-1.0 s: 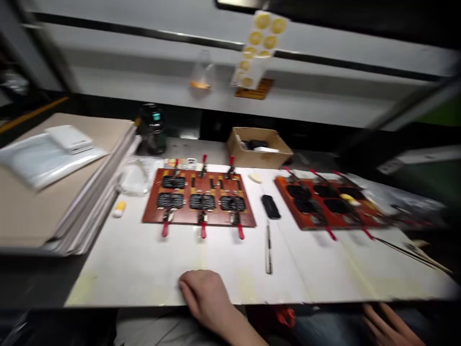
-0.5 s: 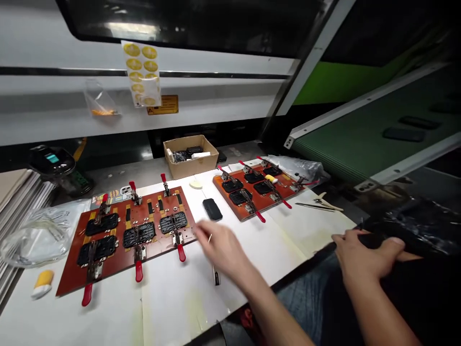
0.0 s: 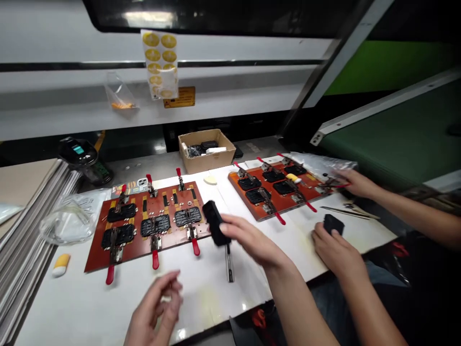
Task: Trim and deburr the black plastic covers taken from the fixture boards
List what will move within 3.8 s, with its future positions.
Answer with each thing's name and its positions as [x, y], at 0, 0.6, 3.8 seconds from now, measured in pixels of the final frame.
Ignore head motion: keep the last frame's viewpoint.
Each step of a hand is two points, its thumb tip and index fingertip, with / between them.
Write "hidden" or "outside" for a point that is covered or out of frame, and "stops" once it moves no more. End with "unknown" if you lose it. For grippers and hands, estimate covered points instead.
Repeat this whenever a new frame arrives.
black plastic cover: [215, 223] [183, 283] [186, 193]
left hand: [179, 292]/[180, 274] [158, 274]/[168, 262] [132, 233]/[132, 226]
right hand: [215, 225]/[209, 225] [190, 258]/[163, 289] [206, 187]/[208, 184]

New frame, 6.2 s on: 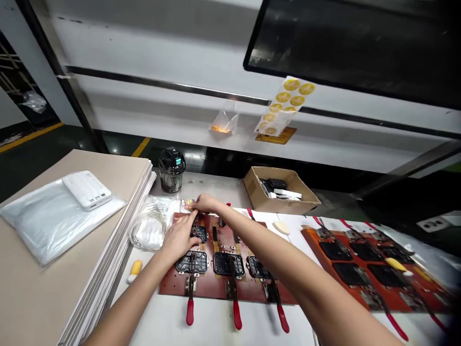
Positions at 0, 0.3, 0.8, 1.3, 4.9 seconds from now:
black plastic cover: [197, 234] [197, 234] [197, 235] [179, 274] outside
white-handled trimming knife: [320, 345] [320, 345] [320, 345] [320, 345] outside
left hand: [199, 237]/[198, 212] [193, 240]/[194, 207] [191, 239]/[193, 209] [190, 284]/[183, 253] outside
right hand: [189, 205]/[195, 208] [187, 205]/[190, 206] [199, 195]/[200, 194] [233, 310]/[217, 312] outside

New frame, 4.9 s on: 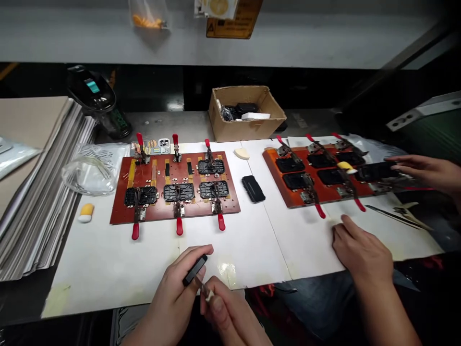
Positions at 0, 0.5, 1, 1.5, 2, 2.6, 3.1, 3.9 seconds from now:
black plastic cover: [194, 270] [195, 269] [193, 269] [194, 270] [191, 273] [205, 268] [197, 252] [204, 248]
white-handled trimming knife: [208, 295] [196, 290] [197, 287] [198, 286] [242, 276] [230, 256] [226, 245] [201, 263]
left hand: [205, 263]/[213, 248] [204, 261]/[211, 243] [199, 265]/[209, 245] [196, 267]/[208, 249] [196, 265]/[207, 249] [207, 266]/[209, 254] [201, 251]/[208, 242] [198, 254]/[209, 234]
right hand: [274, 250]/[259, 271] [195, 300]/[196, 314] [196, 293]/[194, 306] [194, 294]/[195, 310] [232, 251]/[228, 269] [210, 251]/[210, 253] [222, 247]/[220, 264] [193, 264]/[201, 281]

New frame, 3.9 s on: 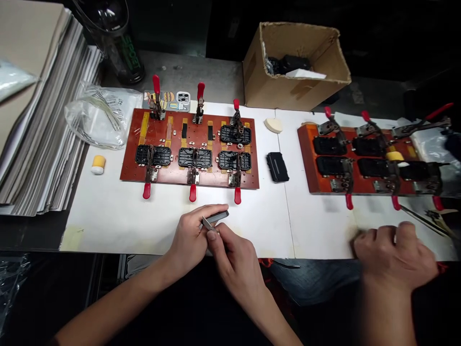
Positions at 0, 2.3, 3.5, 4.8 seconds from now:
black plastic cover: [215, 218] [208, 227] stops
black plastic cover: [277, 167] [299, 186] [201, 134] [200, 134]
white-handled trimming knife: [212, 231] [262, 225] stops
left hand: [214, 223]/[229, 206] [260, 205]/[254, 202] [193, 134]/[193, 123] [194, 136]/[190, 127]
right hand: [210, 232]/[216, 248] [314, 191]/[303, 168] [211, 123]/[220, 125] [194, 92]/[201, 89]

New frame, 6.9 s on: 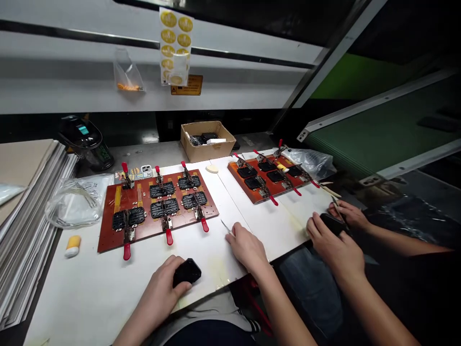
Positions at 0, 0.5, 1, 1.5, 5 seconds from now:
black plastic cover: [187, 273] [193, 252] [203, 248] [226, 266] hidden
white-handled trimming knife: [236, 238] [215, 259] [216, 253] [243, 268] [225, 237]
left hand: [188, 280]/[189, 272] [200, 251]/[206, 237] [204, 250]/[213, 231] [220, 266]/[238, 258] unknown
right hand: [231, 232]/[234, 235] [214, 255]/[214, 273] [214, 250]/[219, 269] [237, 236]/[227, 251] [342, 223]/[328, 220]

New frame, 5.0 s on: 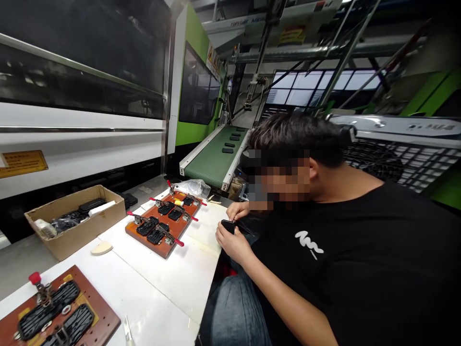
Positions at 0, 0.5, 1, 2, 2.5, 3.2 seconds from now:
right hand: [215, 236]/[210, 238] [225, 231]/[214, 233] outside outside outside outside

